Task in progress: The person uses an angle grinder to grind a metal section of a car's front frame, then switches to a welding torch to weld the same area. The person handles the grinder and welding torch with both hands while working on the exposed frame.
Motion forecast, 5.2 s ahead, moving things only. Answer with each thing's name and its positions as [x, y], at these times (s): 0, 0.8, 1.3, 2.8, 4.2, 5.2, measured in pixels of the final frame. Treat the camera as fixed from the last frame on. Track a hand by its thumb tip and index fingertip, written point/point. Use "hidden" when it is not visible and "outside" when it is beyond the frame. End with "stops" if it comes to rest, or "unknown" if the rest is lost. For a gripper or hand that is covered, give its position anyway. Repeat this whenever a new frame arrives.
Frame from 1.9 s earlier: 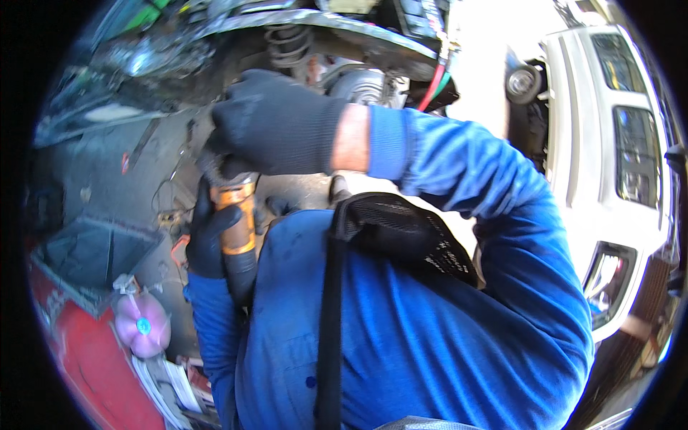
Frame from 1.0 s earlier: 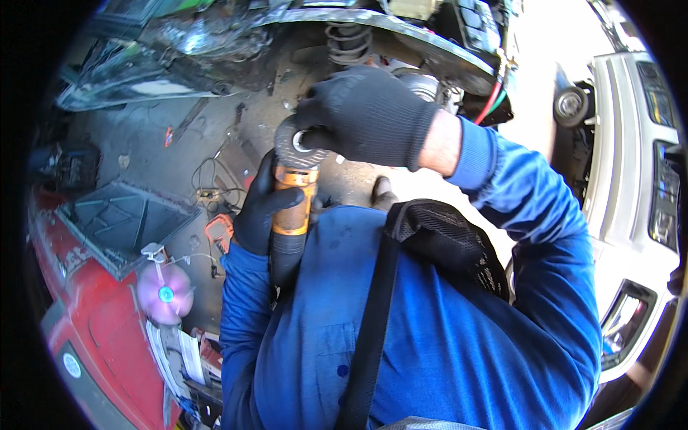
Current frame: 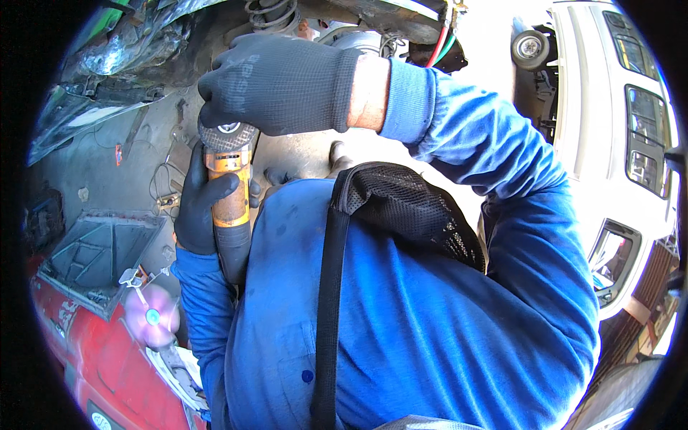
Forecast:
orange angle grinder: [230, 193] [235, 189] [245, 181] [247, 188] [244, 199] [238, 200]
left hand: [230, 178]/[230, 142] [240, 170]/[237, 134] [251, 169]/[247, 119] [249, 178]/[246, 127] [248, 191]/[240, 136] [241, 194]/[236, 140]
right hand: [237, 107]/[216, 110] [247, 110]/[238, 107] [262, 112]/[252, 99] [266, 115]/[245, 107] [261, 134]/[240, 111] [244, 138]/[234, 124]

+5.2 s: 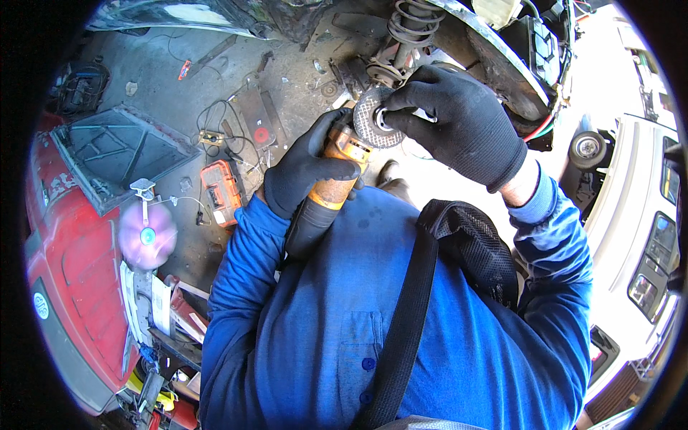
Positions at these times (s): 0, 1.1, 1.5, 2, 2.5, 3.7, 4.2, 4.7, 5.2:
orange angle grinder: [340, 173] [341, 170] [341, 170] [341, 170] [338, 176] [469, 138] [587, 38] [506, 101] [452, 101]
left hand: [354, 170]/[360, 118] [357, 167]/[363, 115] [357, 169]/[363, 115] [357, 168]/[362, 116] [352, 164]/[357, 116] [448, 109]/[436, 2] unknown
right hand: [395, 125]/[392, 107] [403, 122]/[399, 105] [404, 121]/[400, 104] [429, 122]/[405, 106] [404, 131]/[390, 106] [503, 104]/[611, 20] [571, 108]/[576, 42] [511, 154]/[515, 110] [463, 148]/[475, 109]

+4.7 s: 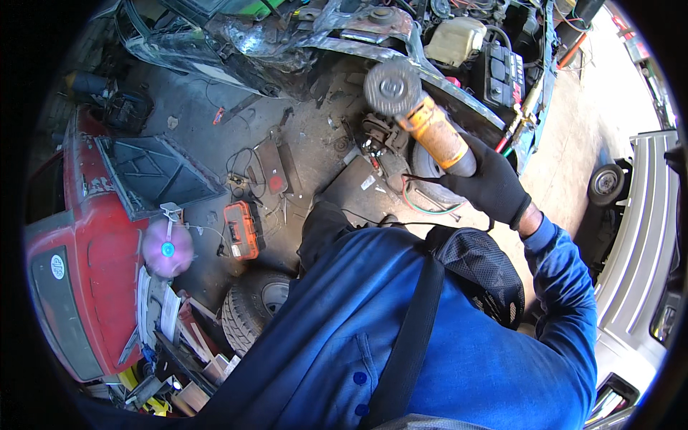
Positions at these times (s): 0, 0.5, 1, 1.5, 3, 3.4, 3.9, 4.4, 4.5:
orange angle grinder: [432, 129] [389, 141] [390, 147] [401, 145] [418, 196] [442, 165] [435, 81] [411, 85] [420, 93]
right hand: [442, 180]/[449, 137] [398, 182]/[415, 145] [382, 193]/[414, 162] [392, 191]/[421, 164] [399, 233]/[428, 216] [421, 194]/[452, 178] [406, 111]/[456, 86] [372, 97]/[406, 97] [384, 100]/[414, 101]

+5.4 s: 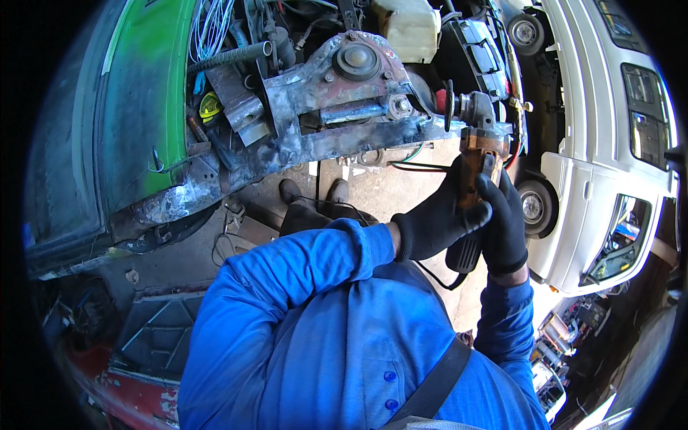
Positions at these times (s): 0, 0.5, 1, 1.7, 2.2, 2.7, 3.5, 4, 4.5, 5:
orange angle grinder: [476, 175] [474, 179] [449, 152] [439, 148] [438, 147] [439, 149] [439, 165] [441, 156] [418, 137] [400, 129]
left hand: [493, 215]/[482, 160] [485, 194]/[482, 199] [458, 153]/[477, 169] [448, 151]/[468, 156] [451, 151]/[469, 157] [450, 154]/[468, 160] [462, 179]/[467, 190] [461, 167]/[472, 179] [439, 140]/[466, 160] [418, 134]/[452, 156]
right hand: [480, 179]/[472, 162] [460, 184]/[469, 167] [443, 194]/[467, 127] [440, 199]/[453, 119] [437, 199]/[454, 120] [436, 200]/[455, 125] [439, 207]/[455, 143] [436, 200]/[460, 133] [451, 197]/[424, 180] [433, 193]/[404, 167]

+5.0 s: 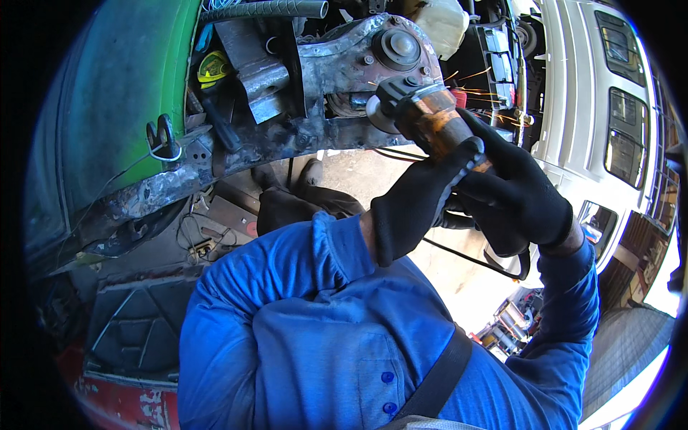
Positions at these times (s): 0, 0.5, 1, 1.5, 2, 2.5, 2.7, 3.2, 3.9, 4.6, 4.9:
orange angle grinder: [443, 132] [425, 142] [417, 143] [432, 96] [420, 89] [461, 141] [456, 163] [441, 173] [422, 157] [417, 156] [414, 151]
left hand: [468, 144]/[481, 166] [454, 159]/[464, 172] [453, 167]/[464, 168] [482, 124]/[479, 109] [460, 102]/[471, 90] [476, 177]/[472, 159] [453, 211]/[473, 177] [451, 186]/[458, 200] [441, 158]/[463, 195] [444, 155]/[454, 208] [438, 150]/[449, 202]
right hand: [465, 200]/[449, 174] [447, 208]/[427, 168] [438, 202]/[433, 120] [456, 151]/[438, 77] [455, 128]/[420, 68] [463, 189]/[470, 118] [458, 208]/[463, 144] [446, 210]/[442, 152] [430, 188]/[428, 155] [433, 185]/[423, 157] [429, 180]/[421, 158]

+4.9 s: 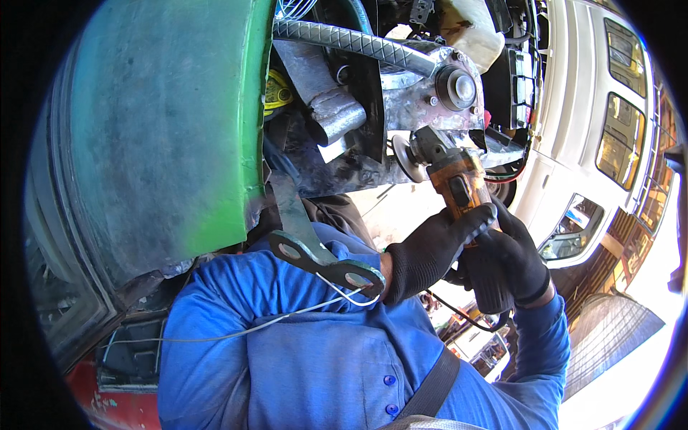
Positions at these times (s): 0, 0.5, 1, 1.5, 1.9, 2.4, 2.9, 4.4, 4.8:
orange angle grinder: [463, 193] [459, 197] [456, 196] [466, 212] [462, 205] [458, 203] [480, 182] [502, 194] [497, 190]
left hand: [490, 206]/[481, 231] [485, 208]/[472, 236] [480, 213]/[467, 234] [487, 236]/[478, 238] [483, 237]/[473, 235] [484, 225]/[474, 232] [505, 194]/[501, 220] [522, 220]/[512, 228] [518, 211]/[506, 224]
right hand: [484, 233]/[465, 195] [480, 238]/[464, 201] [474, 239]/[454, 208] [459, 254]/[480, 198] [442, 257]/[483, 194] [447, 250]/[485, 189] [485, 233]/[491, 173] [490, 238]/[520, 185] [491, 231]/[511, 177]

